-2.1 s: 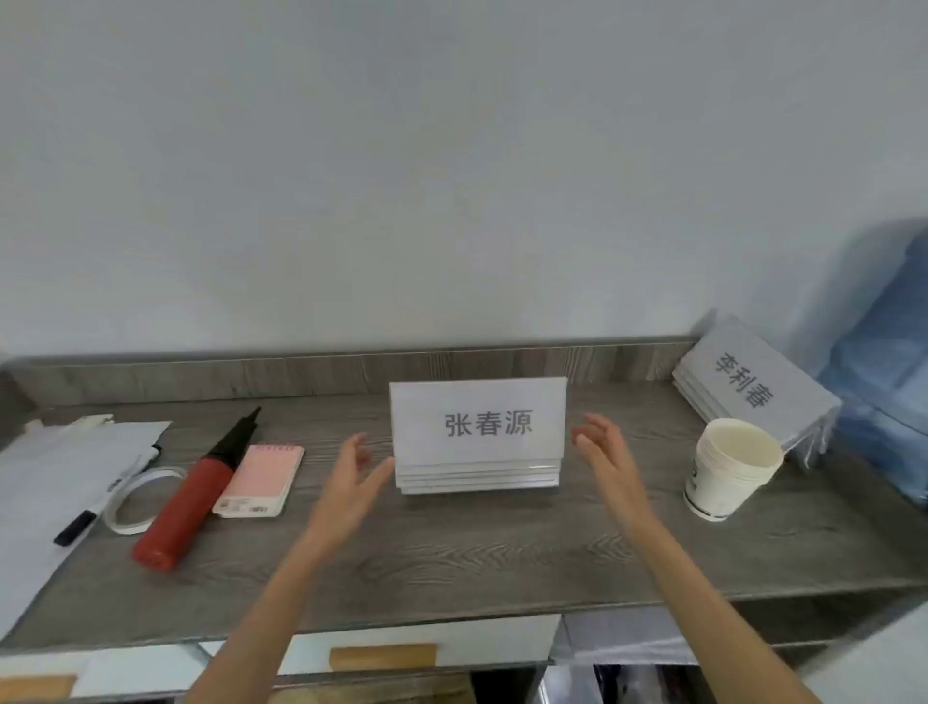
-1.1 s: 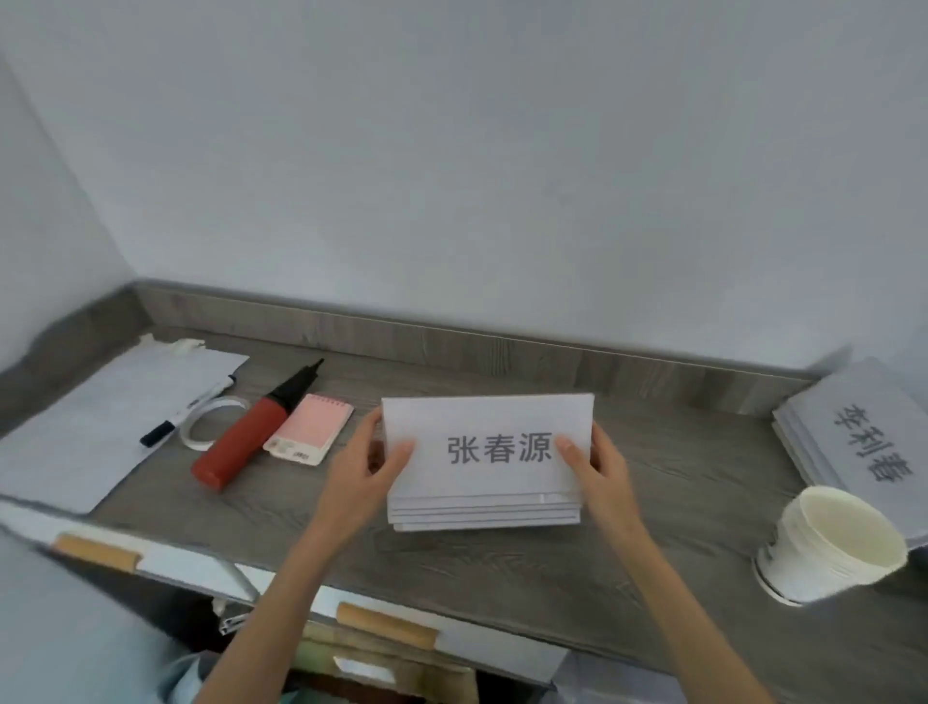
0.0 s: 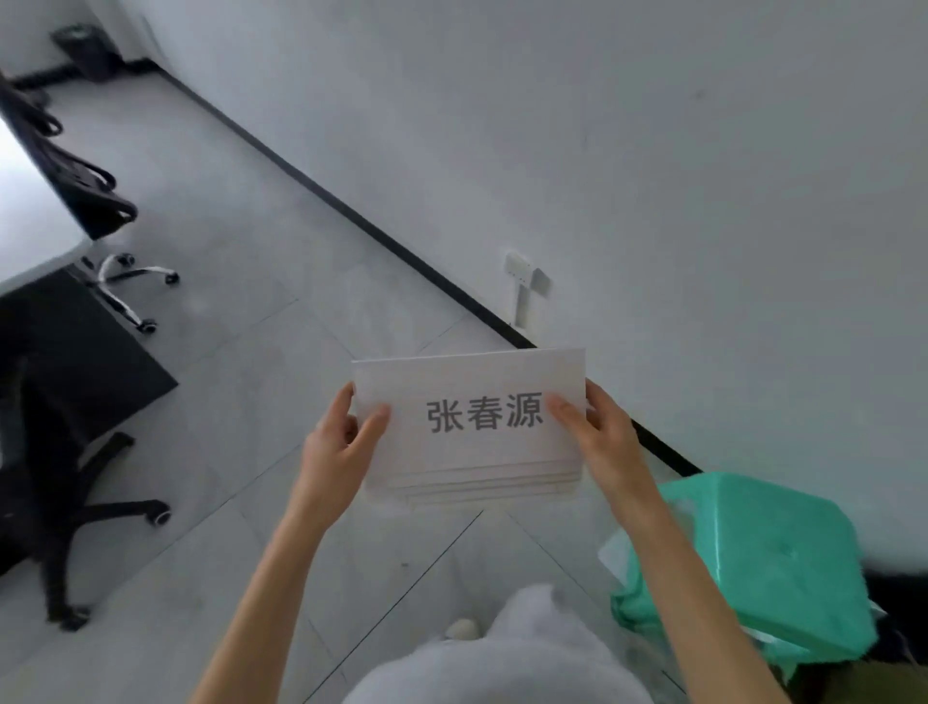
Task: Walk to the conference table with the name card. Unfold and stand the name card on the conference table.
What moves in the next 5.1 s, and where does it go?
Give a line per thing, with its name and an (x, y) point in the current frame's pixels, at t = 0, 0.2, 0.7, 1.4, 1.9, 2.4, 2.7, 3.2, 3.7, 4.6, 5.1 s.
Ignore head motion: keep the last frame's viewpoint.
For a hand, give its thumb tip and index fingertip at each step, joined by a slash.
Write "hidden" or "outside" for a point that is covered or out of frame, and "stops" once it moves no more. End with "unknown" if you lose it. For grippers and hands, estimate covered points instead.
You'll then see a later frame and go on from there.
white name card 张春源: (470, 414) (392, 348) (263, 198) (93, 127) outside outside outside outside outside outside outside
left hand: (386, 411)/(383, 390) (322, 348)/(320, 333) (209, 206)/(199, 218) (39, 127)/(36, 141) outside outside outside outside outside outside outside
right hand: (547, 398)/(546, 381) (450, 321)/(464, 313) (298, 167)/(297, 170) (108, 95)/(114, 103) outside outside outside outside outside outside outside

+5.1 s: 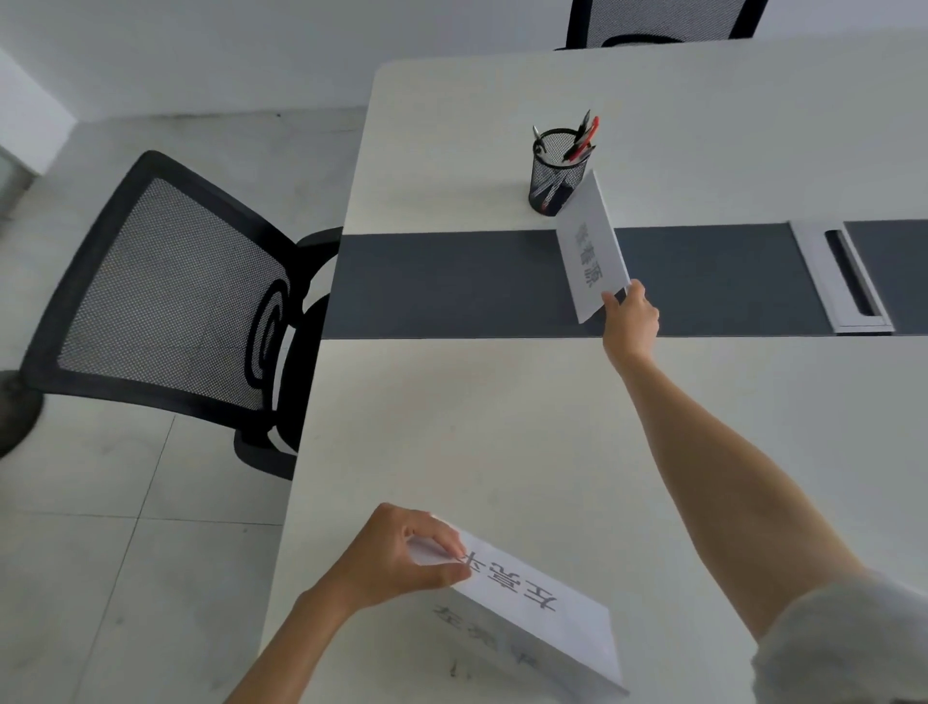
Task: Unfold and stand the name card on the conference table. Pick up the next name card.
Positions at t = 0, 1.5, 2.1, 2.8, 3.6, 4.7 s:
white name card 左亮平: (519, 598) (510, 607) (757, 508) (853, 379) (879, 362) (879, 362)
white name card 左铉封: hidden hidden (479, 587) (479, 587) (479, 587) (500, 583)
left hand: (471, 569)/(465, 558) (429, 609)/(436, 592) (725, 503)/(707, 469) (842, 360)/(816, 347) (782, 382)/(776, 362) (408, 552)/(435, 531)
right hand: (614, 293)/(620, 299) outside/(635, 677) (909, 620)/outside (761, 638)/(759, 588) (780, 639)/(764, 592) (614, 684)/(624, 629)

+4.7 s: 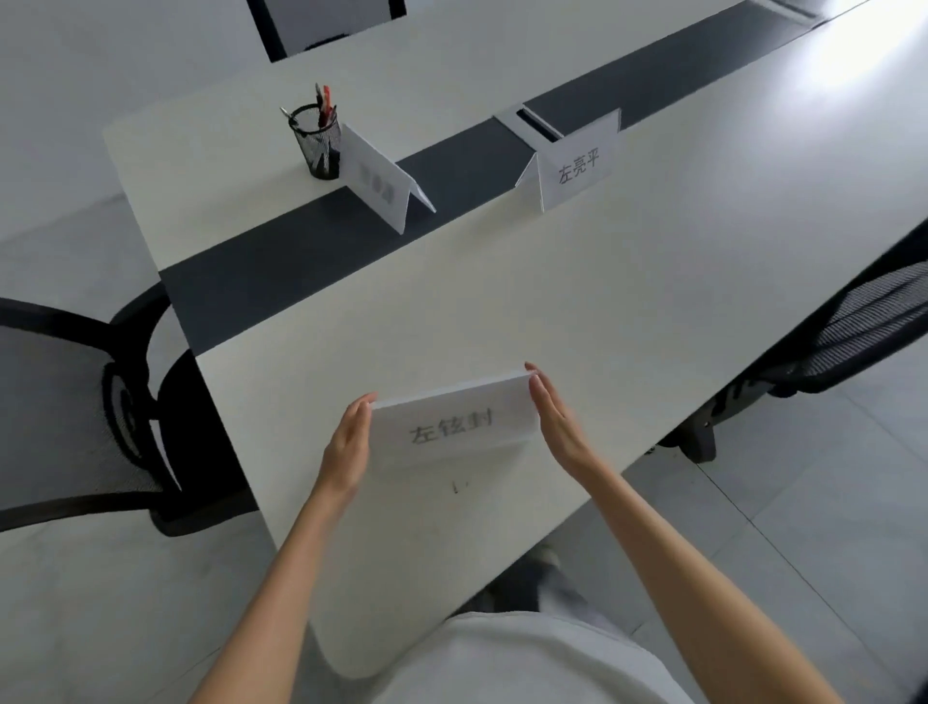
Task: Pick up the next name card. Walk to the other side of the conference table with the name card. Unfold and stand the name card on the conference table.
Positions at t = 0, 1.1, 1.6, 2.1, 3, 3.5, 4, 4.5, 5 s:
white name card 左铉封: (452, 422) outside outside outside outside (887, 120) (917, 94) outside (872, 36)
left hand: (365, 404)/(379, 392) outside outside outside outside (909, 103)/(886, 101) (924, 74)/outside outside (868, 20)/(853, 21)
right hand: (532, 377)/(527, 361) outside outside outside outside outside/(924, 69) outside outside (908, 7)/(896, 2)

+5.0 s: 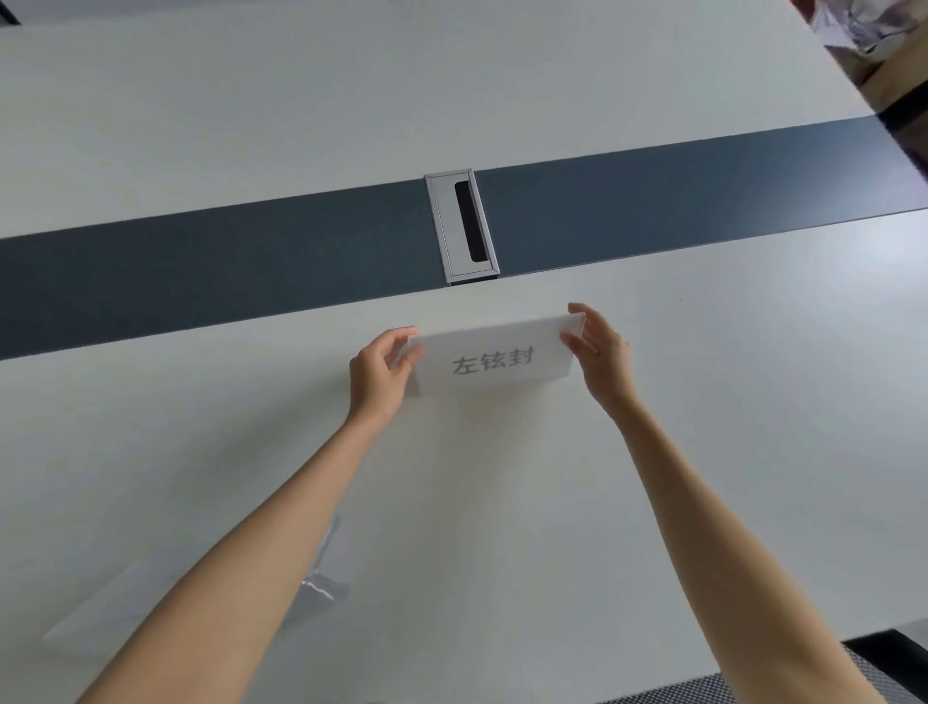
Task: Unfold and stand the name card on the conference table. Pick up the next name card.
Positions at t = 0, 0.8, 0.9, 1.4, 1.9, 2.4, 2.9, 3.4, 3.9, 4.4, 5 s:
white name card 左铉封: (493, 357) (479, 303) stops
white name card 余世芬: (188, 595) (188, 595) (188, 595) (188, 595) (188, 595) (191, 657) outside outside outside outside outside
left hand: (420, 349)/(416, 333) (428, 360)/(431, 318) (429, 360)/(428, 316) (402, 371)/(411, 360) (71, 588)/(84, 560) (84, 605)/(122, 559) outside outside outside outside outside
right hand: (563, 339)/(566, 315) (549, 338)/(547, 287) (548, 338)/(546, 285) (518, 402)/(508, 378) (285, 604)/(298, 542) (309, 625)/(307, 600) outside outside unknown

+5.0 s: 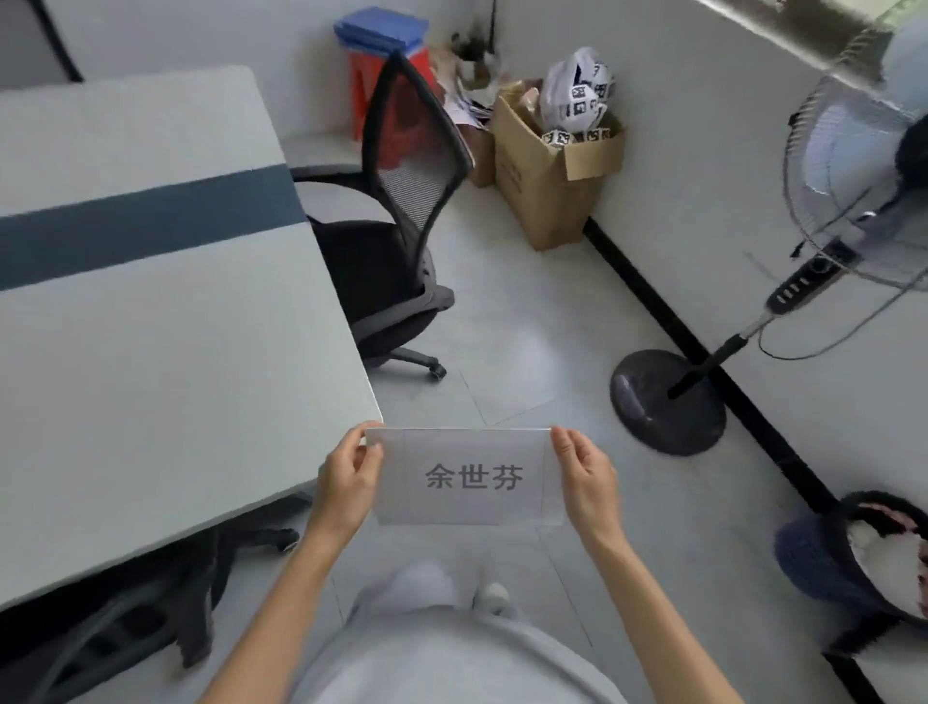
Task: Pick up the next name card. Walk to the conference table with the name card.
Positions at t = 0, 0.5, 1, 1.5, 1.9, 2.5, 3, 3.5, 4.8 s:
white name card 余世芬: (468, 476) (332, 357) (256, 336) (245, 323) (144, 222) (53, 240) outside outside outside
left hand: (382, 441)/(397, 433) (259, 375)/(249, 363) (217, 356)/(194, 359) (217, 351)/(198, 357) (82, 229)/(82, 230) (12, 245)/(20, 254) outside outside (77, 245)/(84, 242)
right hand: (553, 426)/(539, 450) (370, 279)/(361, 294) (258, 285)/(239, 277) (236, 269)/(211, 271) (134, 135)/(113, 135) (161, 248)/(157, 252) (151, 239)/(147, 251) (157, 247)/(144, 249) (157, 246)/(135, 240)

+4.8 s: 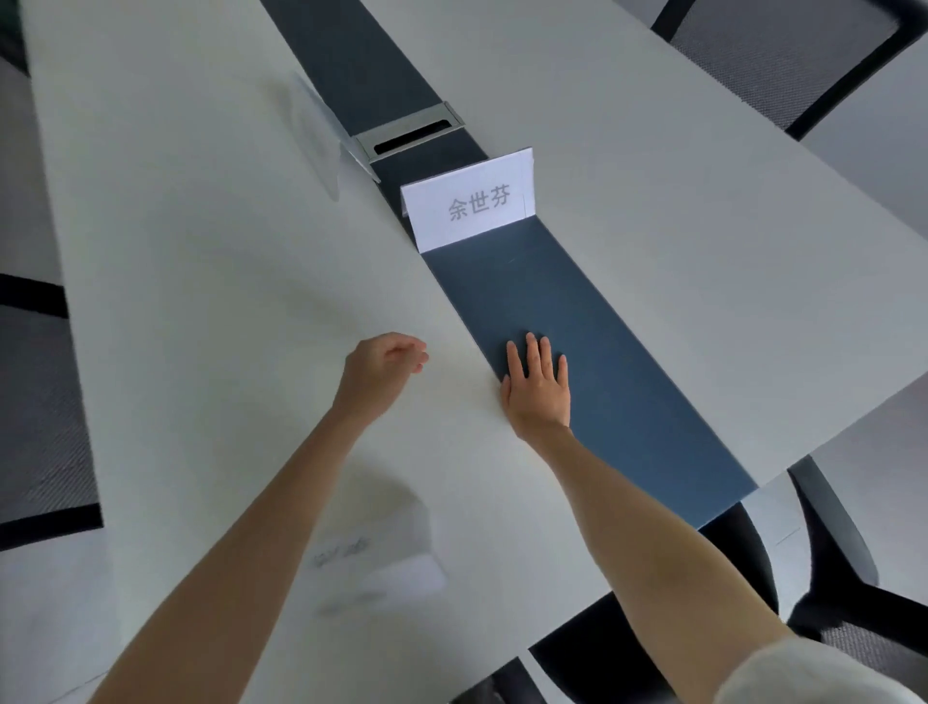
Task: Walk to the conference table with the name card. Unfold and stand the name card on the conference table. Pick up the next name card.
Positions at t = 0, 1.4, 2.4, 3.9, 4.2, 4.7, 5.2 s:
white name card 李杰: (362, 563) outside outside outside outside (770, 259) (718, 293)
left hand: (414, 349)/(426, 349) outside outside outside outside outside/(920, 232) (888, 259)/(878, 270)
right hand: (510, 375)/(517, 343) outside unknown

